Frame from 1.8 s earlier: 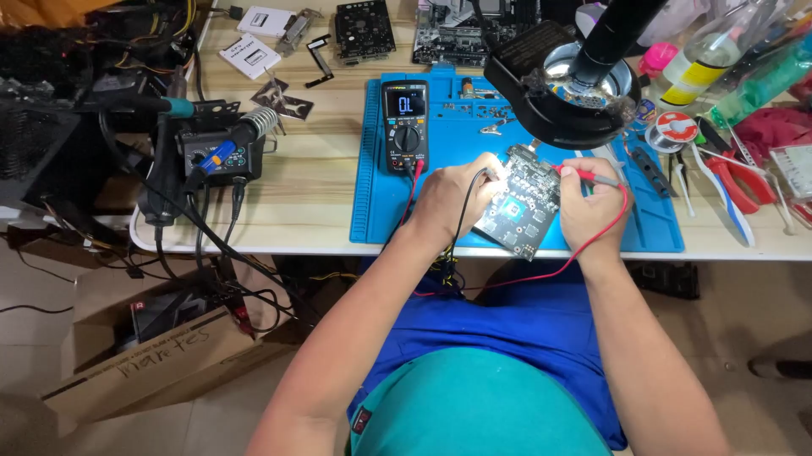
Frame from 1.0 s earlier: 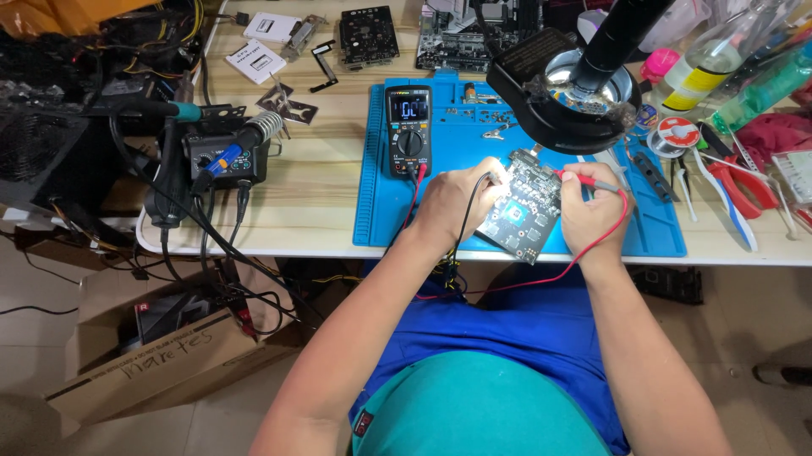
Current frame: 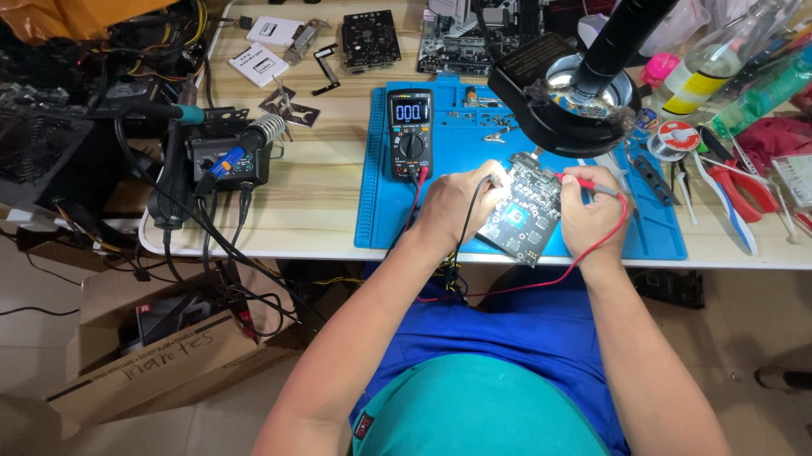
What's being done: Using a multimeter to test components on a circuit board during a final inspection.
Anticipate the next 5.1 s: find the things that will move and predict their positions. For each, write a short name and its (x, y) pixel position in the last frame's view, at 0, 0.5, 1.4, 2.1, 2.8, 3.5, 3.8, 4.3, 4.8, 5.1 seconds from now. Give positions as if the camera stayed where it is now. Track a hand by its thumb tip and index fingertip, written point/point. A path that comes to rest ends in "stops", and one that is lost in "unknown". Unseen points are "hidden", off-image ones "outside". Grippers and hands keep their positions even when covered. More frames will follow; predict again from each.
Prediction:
red multimeter probe: (586, 184) (586, 186) (563, 200) (557, 202) stops
right hand: (568, 179)/(565, 173) (566, 180)/(565, 174) (535, 193)/(536, 188) (527, 200)/(532, 197) stops

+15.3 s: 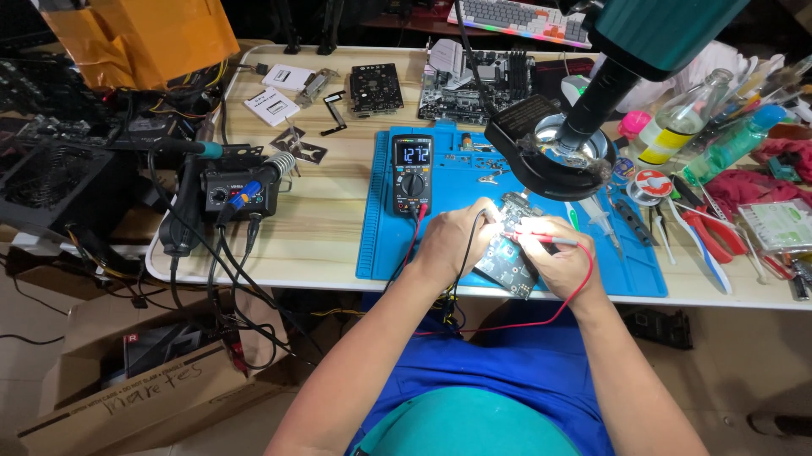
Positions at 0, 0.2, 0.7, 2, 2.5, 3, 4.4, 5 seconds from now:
red multimeter probe: hidden hidden hidden (585, 242) (495, 359) (429, 328) (341, 194) (352, 193)
black multimeter probe: (487, 215) (487, 216) (488, 216) (425, 223) (433, 391) (404, 344) (339, 211) (347, 207)
left hand: (490, 227)/(485, 223) (490, 228)/(486, 223) (491, 227)/(486, 223) (448, 221)/(445, 217) (471, 399)/(466, 363) (428, 369)/(423, 359) (353, 210)/(340, 185) (362, 217)/(353, 188)
right hand: (516, 235)/(524, 234) (516, 235)/(524, 234) (516, 235)/(525, 234) (568, 228)/(569, 215) (498, 365)/(489, 341) (551, 363)/(549, 350) (520, 302)/(547, 268) (546, 312)/(549, 312)

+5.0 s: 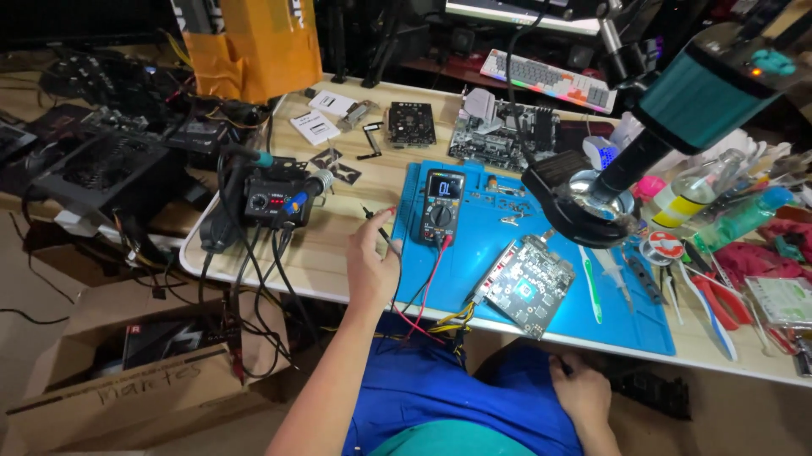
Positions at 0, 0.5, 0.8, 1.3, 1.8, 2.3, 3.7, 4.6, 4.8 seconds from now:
red multimeter probe: (387, 217) (387, 221) (388, 222) (391, 218) (393, 230) (412, 269) (592, 270) (572, 273) (570, 275)
black multimeter probe: (381, 229) (383, 233) (382, 230) (384, 231) (375, 228) (384, 269) (522, 204) (526, 213) (523, 211)
left hand: (392, 241)/(390, 212) (382, 245)/(382, 213) (396, 243)/(376, 210) (406, 245)/(390, 217) (388, 246)/(382, 236) (399, 286)/(393, 280) (532, 215)/(530, 215) stops
right hand: (553, 358)/(555, 359) (555, 349)/(588, 340) (591, 379)/(594, 389) (591, 378)/(591, 378) (594, 384)/(592, 388) (570, 390)/(569, 383) (576, 260)/(573, 258) (545, 266)/(547, 262) (542, 268)/(542, 266)

